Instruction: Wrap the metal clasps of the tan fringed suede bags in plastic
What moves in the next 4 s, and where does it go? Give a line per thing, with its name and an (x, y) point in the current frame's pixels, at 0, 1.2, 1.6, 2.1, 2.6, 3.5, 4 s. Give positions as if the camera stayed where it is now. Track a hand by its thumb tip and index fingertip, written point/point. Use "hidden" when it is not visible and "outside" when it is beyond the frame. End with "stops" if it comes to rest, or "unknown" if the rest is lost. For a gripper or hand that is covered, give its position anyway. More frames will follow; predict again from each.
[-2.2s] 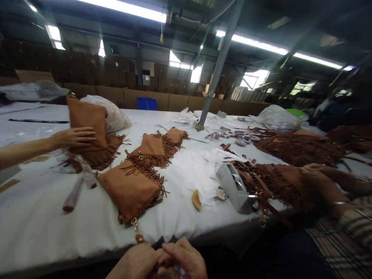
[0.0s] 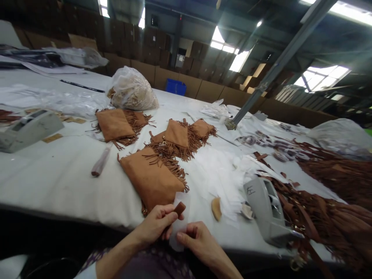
tan fringed suede bag with wrist strap: (153, 180) (152, 184) (152, 182) (152, 184) (151, 182) (148, 189) (149, 189)
clear plastic sleeve: (179, 223) (186, 230) (179, 230) (185, 221) (154, 237) (84, 274) outside
left hand: (180, 210)/(182, 219) (176, 226)/(174, 237) (174, 226)/(164, 240) (168, 236)/(166, 244) (152, 239)/(159, 244) (83, 278)/outside (96, 277)/outside
right hand: (177, 235)/(177, 244) (191, 218)/(190, 217) (185, 220)/(181, 221) (173, 229)/(172, 225) unknown

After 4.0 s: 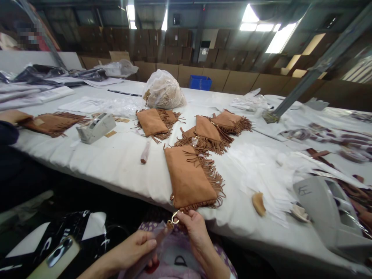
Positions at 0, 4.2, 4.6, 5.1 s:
tan fringed suede bag with wrist strap: (191, 178) (191, 160) (191, 163) (190, 164)
clear plastic sleeve: hidden (220, 189) (204, 223) (199, 227)
left hand: (159, 238)/(156, 259) (194, 191)/(194, 192) (202, 206)/(198, 213) (182, 205)/(176, 194)
right hand: (176, 210)/(179, 215) (227, 196)/(215, 183) (205, 210)/(201, 219) (198, 213)/(201, 217)

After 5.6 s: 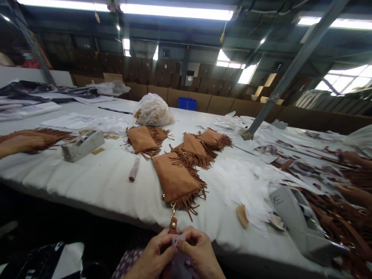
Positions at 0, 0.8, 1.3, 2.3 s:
clear plastic sleeve: (180, 256) (182, 260) outside outside
left hand: (180, 246)/(188, 242) (172, 242)/(177, 237) (182, 242)/(181, 237) (210, 268)/(192, 234)
right hand: (176, 240)/(181, 244) (182, 240)/(178, 247) outside outside

